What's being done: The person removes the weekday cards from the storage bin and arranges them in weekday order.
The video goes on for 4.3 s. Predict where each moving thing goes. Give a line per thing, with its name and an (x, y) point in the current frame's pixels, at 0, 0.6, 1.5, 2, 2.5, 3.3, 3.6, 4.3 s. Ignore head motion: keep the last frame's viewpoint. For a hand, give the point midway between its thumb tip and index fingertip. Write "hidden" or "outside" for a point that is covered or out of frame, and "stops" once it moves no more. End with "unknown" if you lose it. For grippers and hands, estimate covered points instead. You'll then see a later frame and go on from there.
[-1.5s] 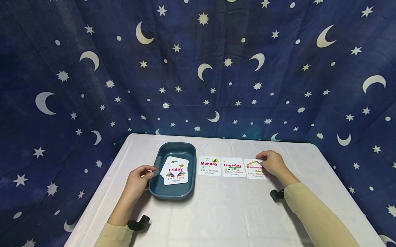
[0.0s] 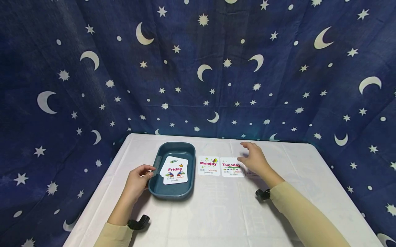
right hand: (242, 151) (222, 157) (199, 159) (185, 159) (175, 165) (169, 170) (168, 171) (172, 172)

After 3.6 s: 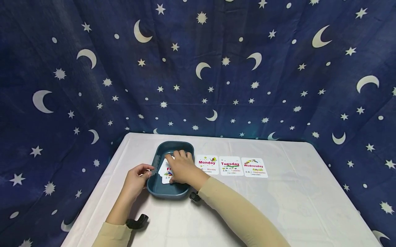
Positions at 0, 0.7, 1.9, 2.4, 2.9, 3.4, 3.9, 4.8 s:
Friday card: (170, 172) (170, 173) (170, 172) (171, 170) (172, 170) (171, 171) (174, 164) (206, 160)
right hand: (167, 170) (170, 171) (172, 164) (173, 163) (176, 161) (175, 160) (179, 154) (214, 150)

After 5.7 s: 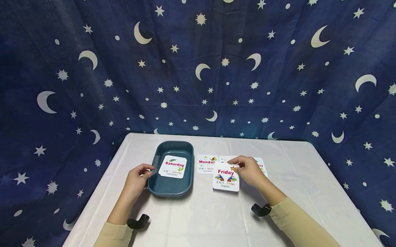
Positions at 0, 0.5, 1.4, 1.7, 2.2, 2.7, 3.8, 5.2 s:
Friday card: (226, 176) (232, 184) stops
right hand: (233, 167) (238, 174) (242, 181) (241, 182) (241, 181) (240, 180) (220, 166) (177, 161)

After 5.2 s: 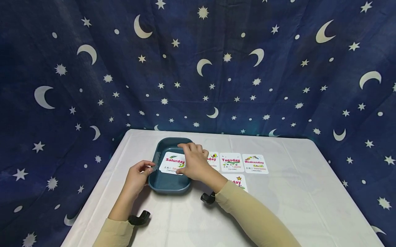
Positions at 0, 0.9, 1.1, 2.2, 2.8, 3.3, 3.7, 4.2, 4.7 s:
right hand: (178, 158) (165, 160) (167, 161) (170, 162) (171, 162) (174, 156) (176, 156) (177, 158) (178, 154)

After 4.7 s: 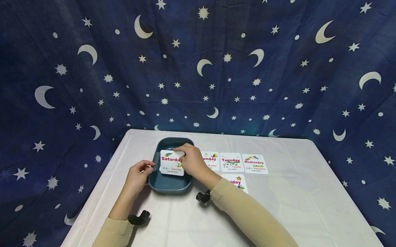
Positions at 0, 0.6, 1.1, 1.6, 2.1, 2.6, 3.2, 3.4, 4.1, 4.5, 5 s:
Saturday card: (173, 163) (177, 160) (189, 159) (203, 161) (218, 164) (231, 169) (242, 174) (246, 176) (257, 183) (262, 184) (262, 186)
right hand: (178, 154) (185, 151) (198, 150) (212, 152) (227, 155) (240, 160) (251, 165) (254, 167) (264, 173) (269, 174) (268, 178)

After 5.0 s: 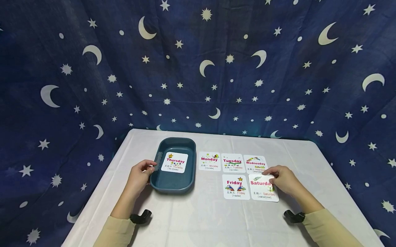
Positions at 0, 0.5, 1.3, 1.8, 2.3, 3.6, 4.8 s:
right hand: (269, 179) (268, 181) (270, 176) (264, 167) (251, 161) (207, 160) (176, 159)

